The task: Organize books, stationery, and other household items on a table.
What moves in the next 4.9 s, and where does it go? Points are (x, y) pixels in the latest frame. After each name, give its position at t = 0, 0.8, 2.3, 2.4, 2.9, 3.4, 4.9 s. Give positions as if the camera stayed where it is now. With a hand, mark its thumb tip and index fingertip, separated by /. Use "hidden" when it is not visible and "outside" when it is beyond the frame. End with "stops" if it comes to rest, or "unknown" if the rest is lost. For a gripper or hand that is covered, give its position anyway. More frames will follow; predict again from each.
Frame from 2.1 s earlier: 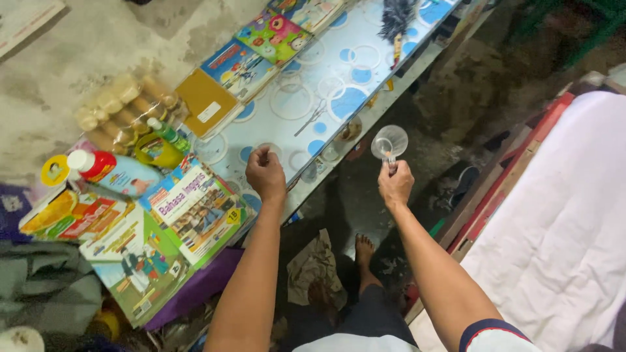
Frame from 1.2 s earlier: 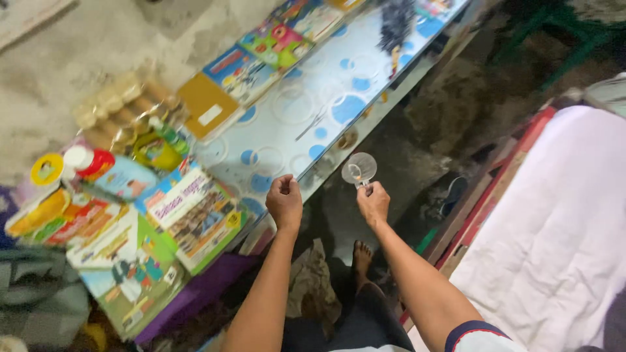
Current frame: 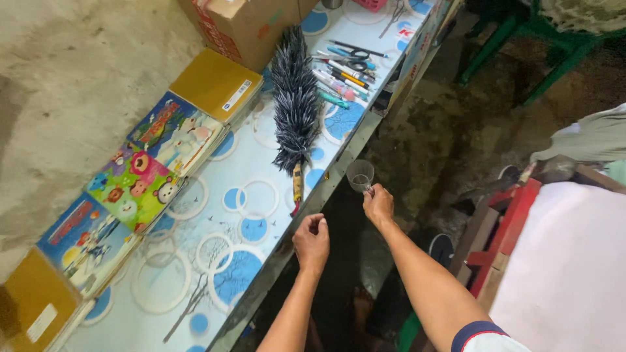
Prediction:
black-gray feather duster: (295, 108) (295, 108) (289, 109) (289, 108) (287, 98) (296, 97) (296, 97)
left hand: (322, 219)/(321, 217) (325, 234)/(321, 230) (297, 161)/(279, 162) (296, 157)/(279, 161) (292, 143)/(284, 128) (317, 138)/(313, 137) (320, 73)/(317, 72)
right hand: (365, 191)/(371, 193) (343, 195)/(340, 188) (292, 157)/(297, 149) (293, 155)/(296, 152) (367, 90)/(366, 91) (346, 106)/(349, 104) (367, 58)/(368, 57)

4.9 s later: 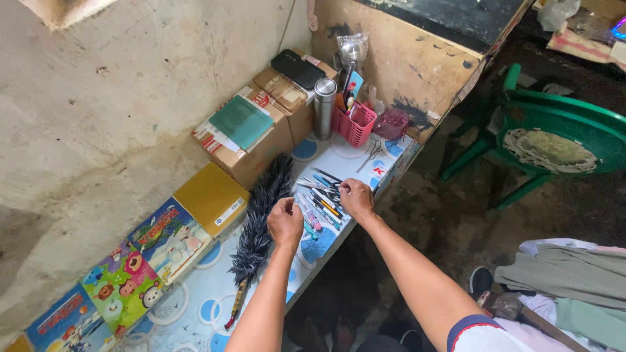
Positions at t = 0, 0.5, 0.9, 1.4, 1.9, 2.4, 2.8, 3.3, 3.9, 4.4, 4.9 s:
stainless steel thermos: (324, 109) (324, 109) (330, 107) (334, 103) (274, 165) outside outside outside outside outside outside
left hand: (294, 203)/(293, 200) (293, 183)/(291, 181) (283, 178)/(279, 176) (266, 199)/(262, 198) (186, 271)/(184, 270) outside outside outside outside outside outside
right hand: (340, 188)/(342, 186) (332, 150)/(342, 137) (317, 118)/(343, 80) (321, 111)/(341, 78) (267, 144)/(285, 103) outside outside outside outside outside outside

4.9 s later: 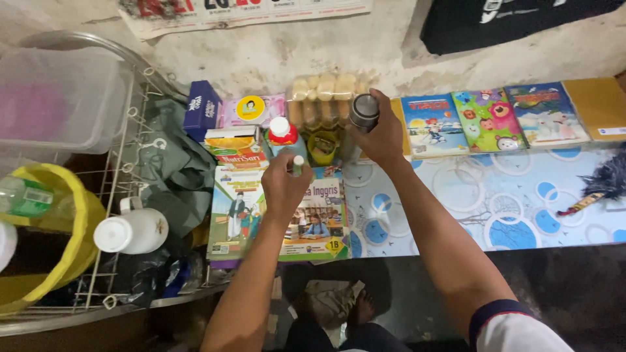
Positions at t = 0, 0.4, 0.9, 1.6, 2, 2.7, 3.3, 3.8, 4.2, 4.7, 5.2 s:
stainless steel thermos: (358, 125) (344, 128) stops
small green bottle with white cap: (296, 167) (258, 175) (239, 172) (248, 186) (246, 179) (241, 180) (249, 180) (305, 187) (367, 168) (354, 165) (358, 168)
left hand: (306, 164)/(297, 160) (271, 172)/(259, 166) (255, 171)/(244, 162) (264, 184)/(256, 177) (262, 175)/(255, 170) (259, 177)/(251, 168) (266, 177)/(257, 167) (320, 187)/(312, 177) (307, 192)/(296, 175) (296, 218)/(283, 202) (374, 206)/(373, 201)
right hand: (349, 127)/(372, 90) (338, 130)/(363, 95) (341, 141)/(373, 101) (342, 131)/(346, 123) (289, 137)/(292, 102) (275, 140)/(285, 116) (299, 123)/(305, 103) (309, 192)/(310, 171) (361, 174)/(375, 162) (352, 174)/(366, 158) (431, 195)/(443, 188)

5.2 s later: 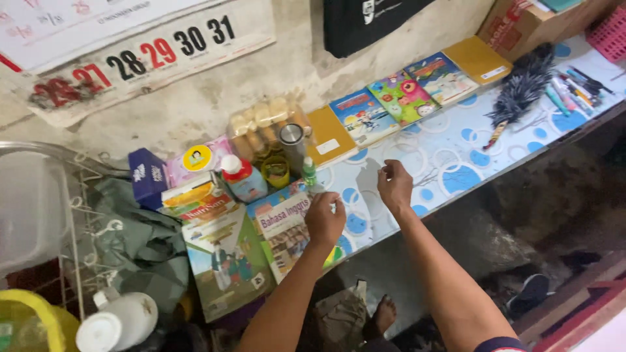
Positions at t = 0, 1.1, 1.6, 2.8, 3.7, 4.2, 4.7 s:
small green bottle with white cap: (310, 173) (326, 161) (246, 209) (266, 132) (215, 113) (163, 134) (170, 139)
left hand: (338, 200)/(335, 196) (257, 236)/(254, 237) (261, 224)/(237, 214) (248, 215)/(251, 211) (240, 222)/(240, 216) (237, 229)/(239, 222) (238, 236)/(240, 230)
right hand: (380, 170)/(387, 161) (317, 164)/(326, 154) (239, 215)/(245, 201) (254, 140)/(269, 114) (215, 118)/(216, 101) (162, 143)/(161, 127) (171, 148)/(170, 130)

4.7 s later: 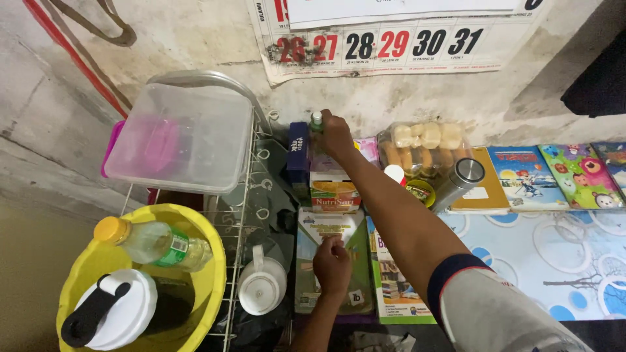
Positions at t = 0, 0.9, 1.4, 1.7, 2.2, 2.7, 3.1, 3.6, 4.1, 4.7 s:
small green bottle with white cap: (316, 125) (314, 127) (313, 152) (311, 151) (336, 117) (416, 206) (406, 207) (446, 216) (447, 215) (421, 210)
left hand: (336, 244)/(338, 238) (335, 244)/(338, 238) (345, 244)/(345, 237) (345, 244)/(345, 236) (343, 238)/(344, 231) (362, 228)/(363, 223) (365, 232)/(366, 228) (375, 239)/(375, 235) (398, 248)/(397, 243) (433, 259)/(434, 253)
right hand: (313, 134)/(321, 118) (309, 133)/(317, 116) (306, 160)/(313, 143) (302, 162)/(311, 137) (338, 115)/(347, 85) (409, 208)/(421, 195) (397, 212)/(411, 201) (439, 219)/(450, 205) (439, 224)/(458, 204) (463, 239)/(475, 228)

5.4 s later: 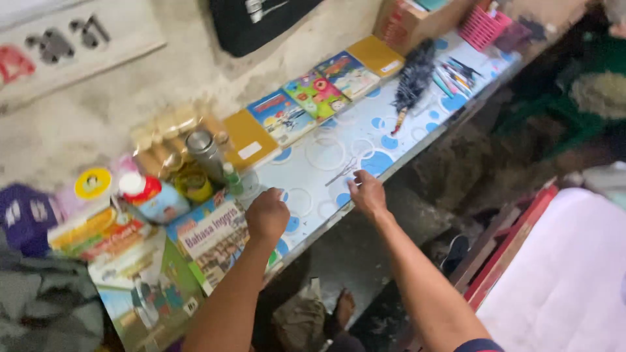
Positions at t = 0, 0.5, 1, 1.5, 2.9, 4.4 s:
pink plastic basket with utensils: (483, 27) (483, 27) (483, 27) (483, 27) (542, 6) (498, 58)
left hand: (279, 199)/(281, 190) (344, 134)/(345, 131) (385, 120)/(385, 119) (440, 91)/(441, 88) (466, 68)/(461, 69) (463, 72)/(459, 72)
right hand: (349, 181)/(355, 174) (419, 164)/(426, 158) (455, 153)/(457, 156) (508, 117)/(510, 119) (500, 50)/(516, 38) (498, 97)/(502, 96)

